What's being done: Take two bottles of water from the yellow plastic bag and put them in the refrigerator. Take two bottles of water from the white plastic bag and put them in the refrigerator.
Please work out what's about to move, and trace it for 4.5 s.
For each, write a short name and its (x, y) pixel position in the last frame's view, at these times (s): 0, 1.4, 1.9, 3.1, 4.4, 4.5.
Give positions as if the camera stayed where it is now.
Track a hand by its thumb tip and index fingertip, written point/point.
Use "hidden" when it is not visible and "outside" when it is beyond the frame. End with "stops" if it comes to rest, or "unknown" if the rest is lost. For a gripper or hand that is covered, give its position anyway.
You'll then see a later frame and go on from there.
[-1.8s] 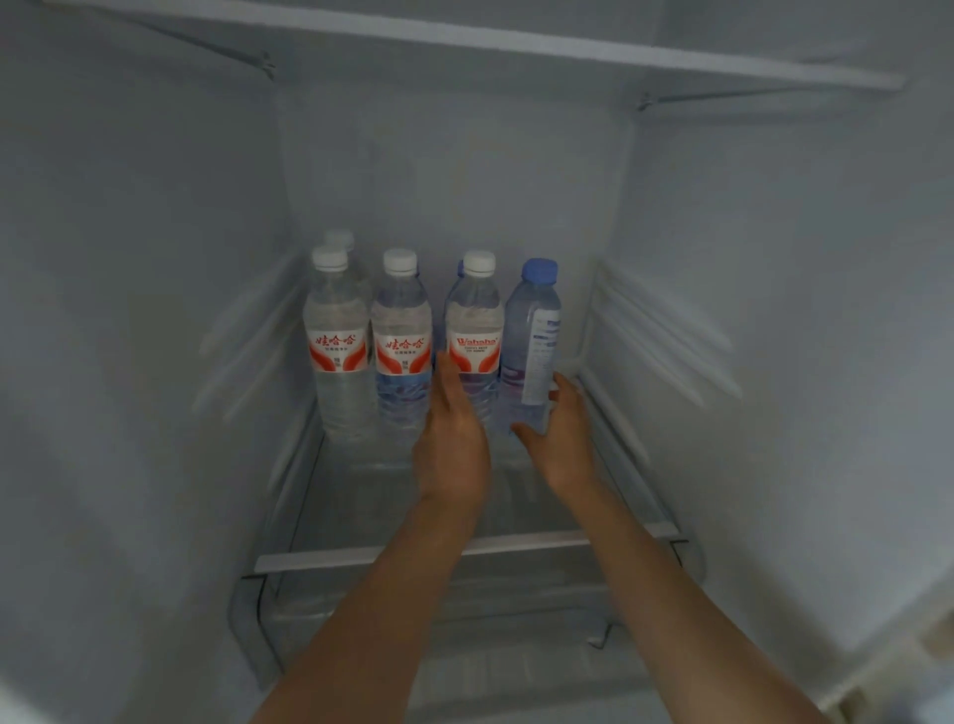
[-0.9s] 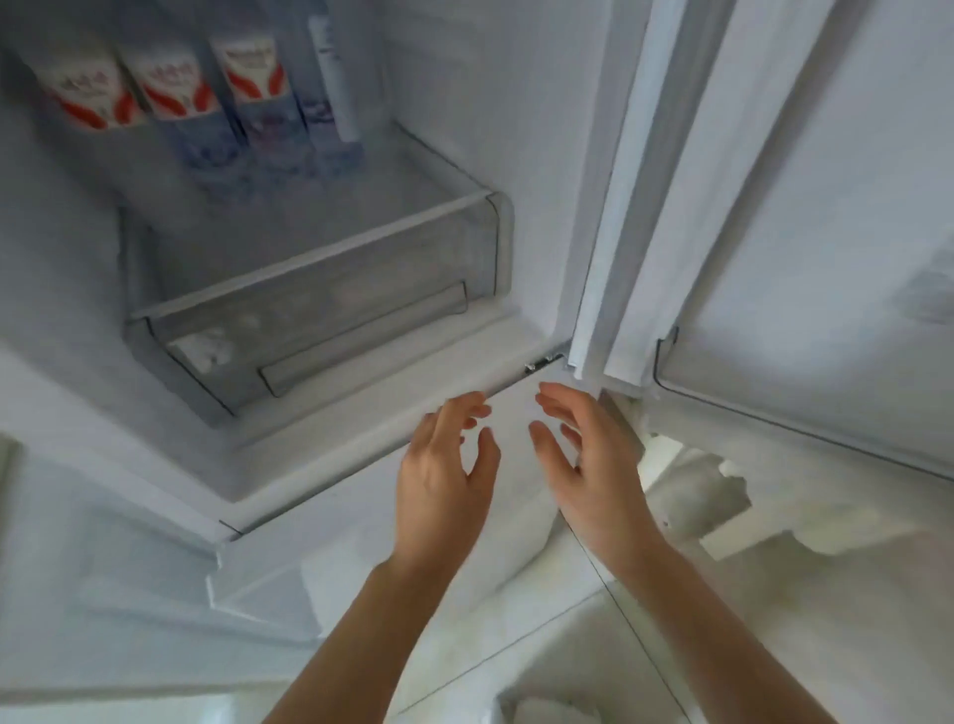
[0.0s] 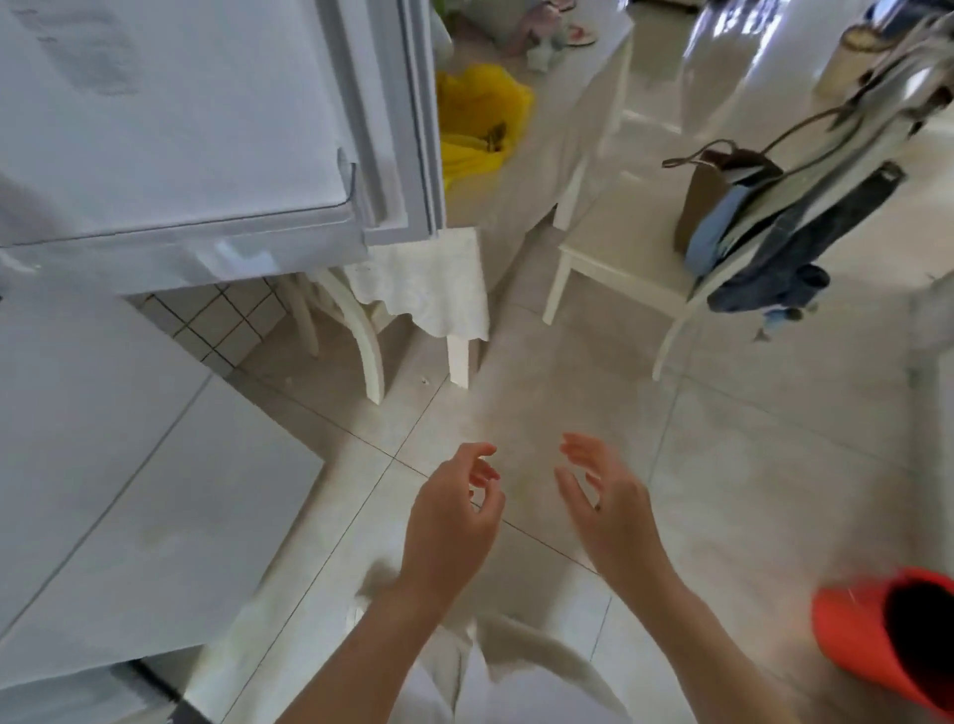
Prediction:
white plastic bag: hidden (346, 41) (346, 41) (349, 9) (348, 44) (348, 49)
left hand: (495, 483)/(498, 451) (556, 193)/(558, 186) (536, 127)/(533, 124) outside (345, 9)/(328, 19) (344, 11)/(326, 33)
right hand: (557, 470)/(561, 439) (619, 159)/(614, 150) (577, 94)/(568, 87) outside (395, 11)/outside (401, 14)/(365, 4)

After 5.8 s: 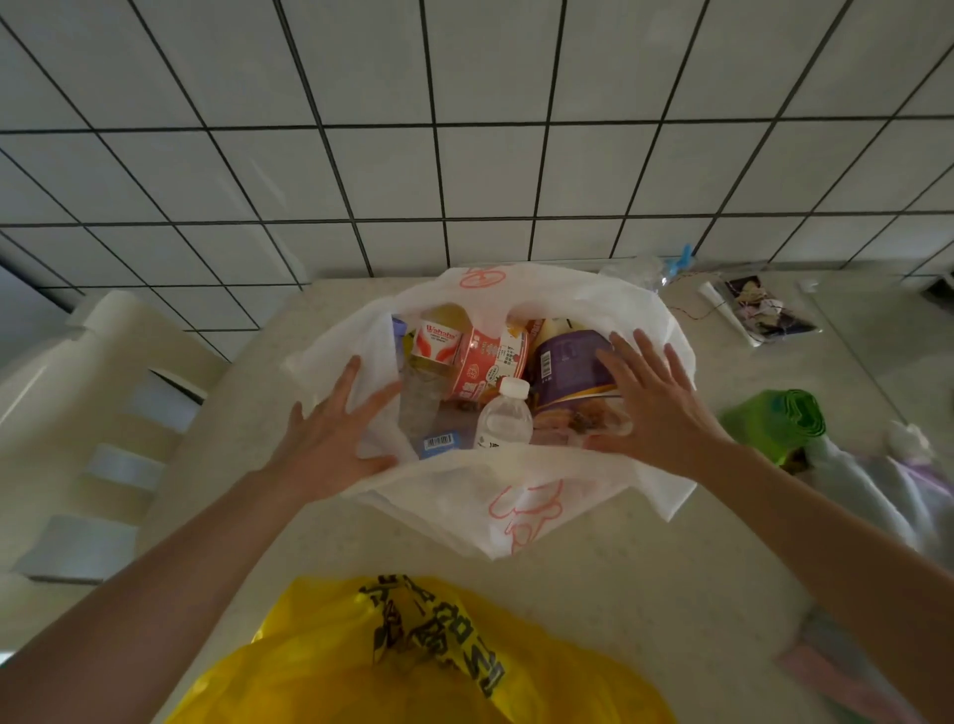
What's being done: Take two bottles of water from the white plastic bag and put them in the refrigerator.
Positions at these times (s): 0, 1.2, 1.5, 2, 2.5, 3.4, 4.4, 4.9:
water bottle with purple cap and blue label: (400, 340) (400, 340) (395, 348) (392, 428) (366, 458) hidden hidden hidden
water bottle with white cap and white label: (504, 421) (496, 438) (496, 438) (483, 470) (488, 486) outside hidden hidden
left hand: (399, 463)/(393, 377) (400, 339)/(385, 311) (413, 345)/(388, 338) (392, 426)/(391, 395) (368, 408)/(330, 376) outside unknown
right hand: (581, 444)/(602, 349) (489, 401)/(497, 375) (488, 397)/(494, 371) (471, 459)/(492, 429) (484, 465)/(496, 420) outside unknown

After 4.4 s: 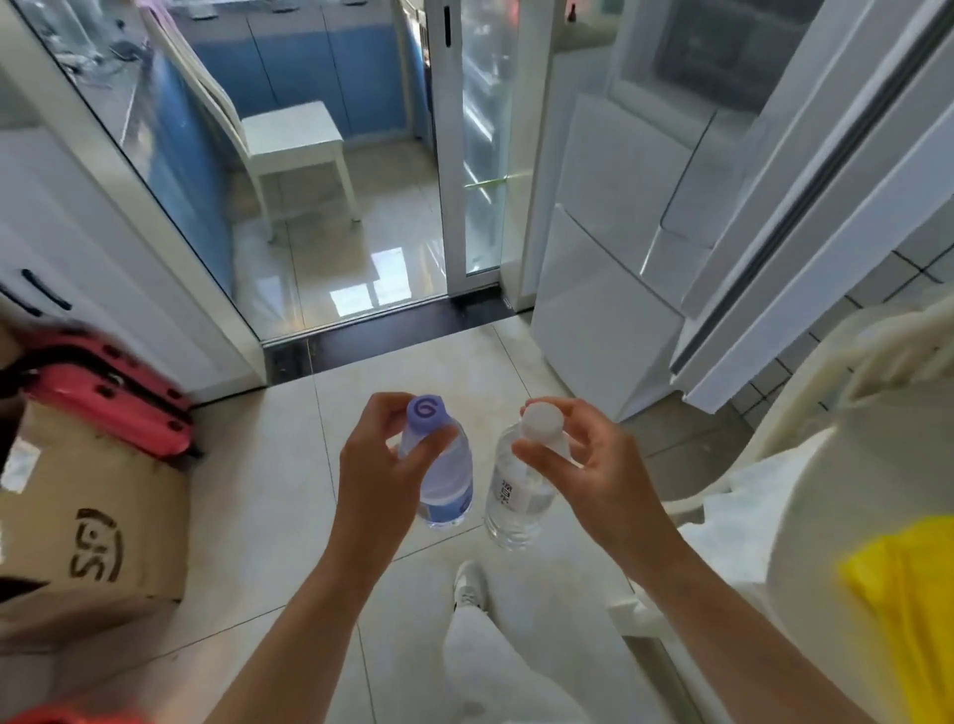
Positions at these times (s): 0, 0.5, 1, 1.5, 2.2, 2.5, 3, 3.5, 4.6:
water bottle with purple cap and blue label: (438, 466) (434, 232) (464, 113) (540, 7) outside outside outside outside outside
water bottle with white cap and white label: (525, 481) (482, 220) (502, 99) outside outside outside outside outside outside
left hand: (454, 424)/(427, 402) (449, 214)/(431, 207) (483, 109)/(477, 97) (561, 5)/outside outside outside outside outside outside
right hand: (514, 444)/(525, 405) (477, 212)/(489, 207) (512, 106)/(523, 101) (587, 4)/outside outside outside outside outside outside

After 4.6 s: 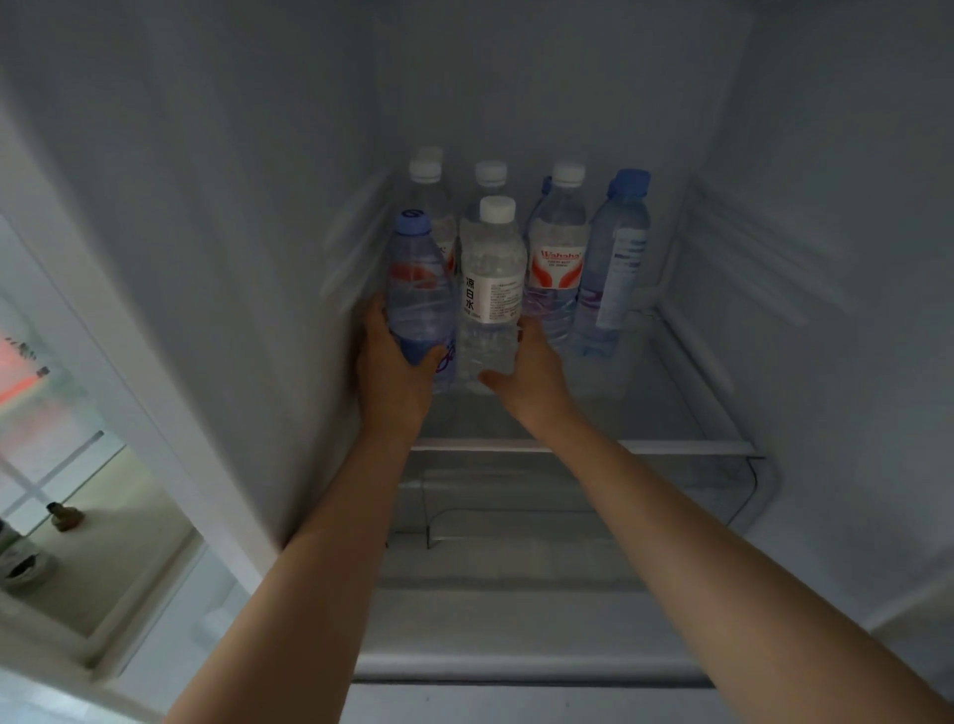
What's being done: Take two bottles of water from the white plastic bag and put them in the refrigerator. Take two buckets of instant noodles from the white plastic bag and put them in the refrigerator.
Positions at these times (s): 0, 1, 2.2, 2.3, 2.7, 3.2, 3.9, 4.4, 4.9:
water bottle with purple cap and blue label: (420, 302) (442, 415) hidden hidden hidden hidden hidden hidden hidden
water bottle with white cap and white label: (490, 296) (507, 391) hidden hidden hidden hidden hidden hidden hidden
left hand: (438, 346)/(387, 298) outside unknown
right hand: (477, 374)/(505, 323) outside unknown

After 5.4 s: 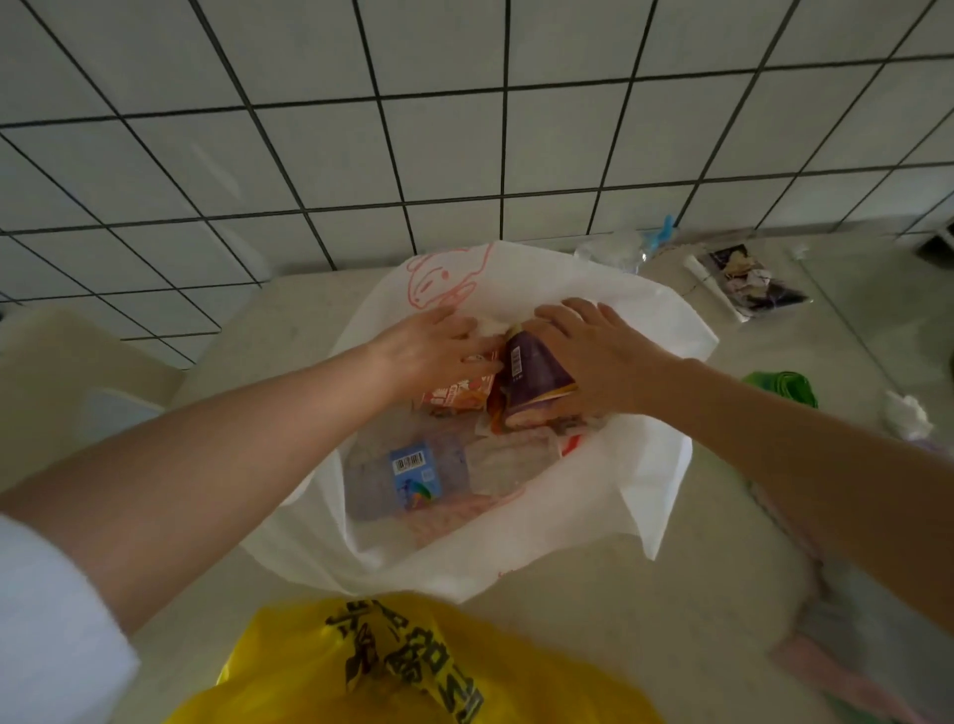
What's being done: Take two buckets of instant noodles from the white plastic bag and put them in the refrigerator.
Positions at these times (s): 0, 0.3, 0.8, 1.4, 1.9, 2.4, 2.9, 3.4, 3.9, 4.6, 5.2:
red instant noodle bucket: (459, 385) (459, 386) (446, 420) (296, 658) outside outside hidden hidden hidden hidden hidden
purple instant noodle bucket: (540, 379) (537, 377) (551, 397) (536, 540) outside outside outside outside outside hidden hidden
left hand: (446, 363)/(499, 358) (452, 361)/(503, 356) (427, 382)/(478, 349) outside/(245, 558) outside unknown
right hand: (525, 414)/(530, 328) (534, 423)/(534, 320) (592, 461)/(553, 344) (545, 687)/(526, 483) outside outside unknown

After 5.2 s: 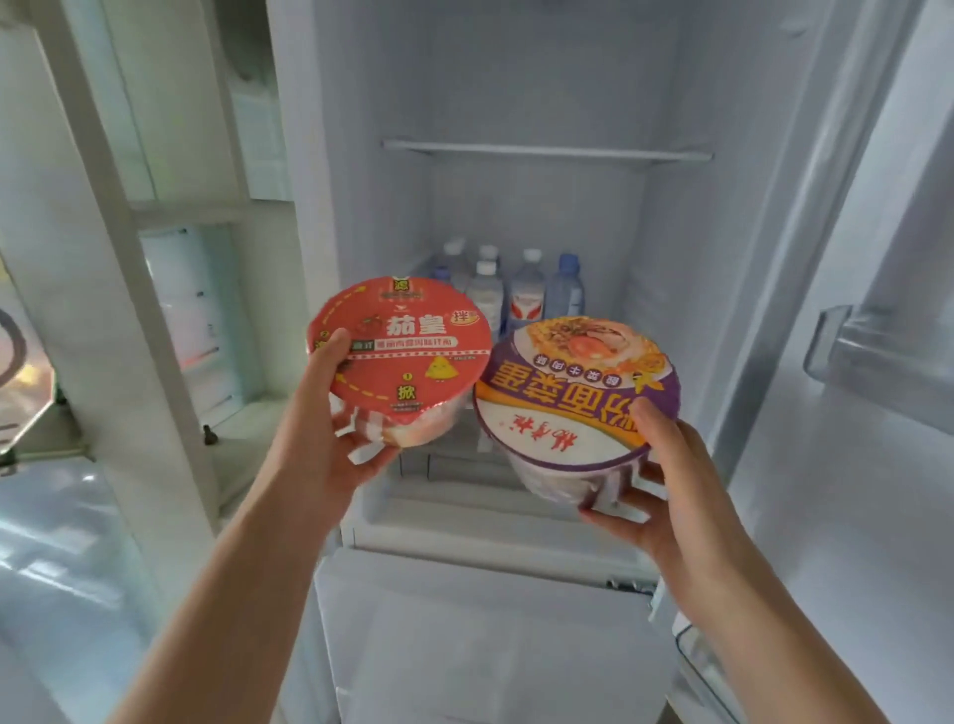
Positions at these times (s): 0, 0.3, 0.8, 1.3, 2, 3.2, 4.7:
red instant noodle bucket: (400, 355) (398, 219) (427, 69) (463, 91) (477, 117) (484, 125) hidden
purple instant noodle bucket: (575, 406) (570, 258) (567, 95) (565, 84) (552, 107) (548, 116) hidden
left hand: (358, 335)/(371, 355) (361, 189)/(379, 211) (409, 7)/(434, 63) (444, 28)/(456, 81) (483, 100)/(473, 84) (473, 109)/(479, 59) unknown
right hand: (625, 412)/(624, 406) (626, 251)/(617, 261) (615, 30)/(606, 85) (618, 16)/(583, 64) (558, 104)/(583, 51) (563, 101)/(602, 42) unknown

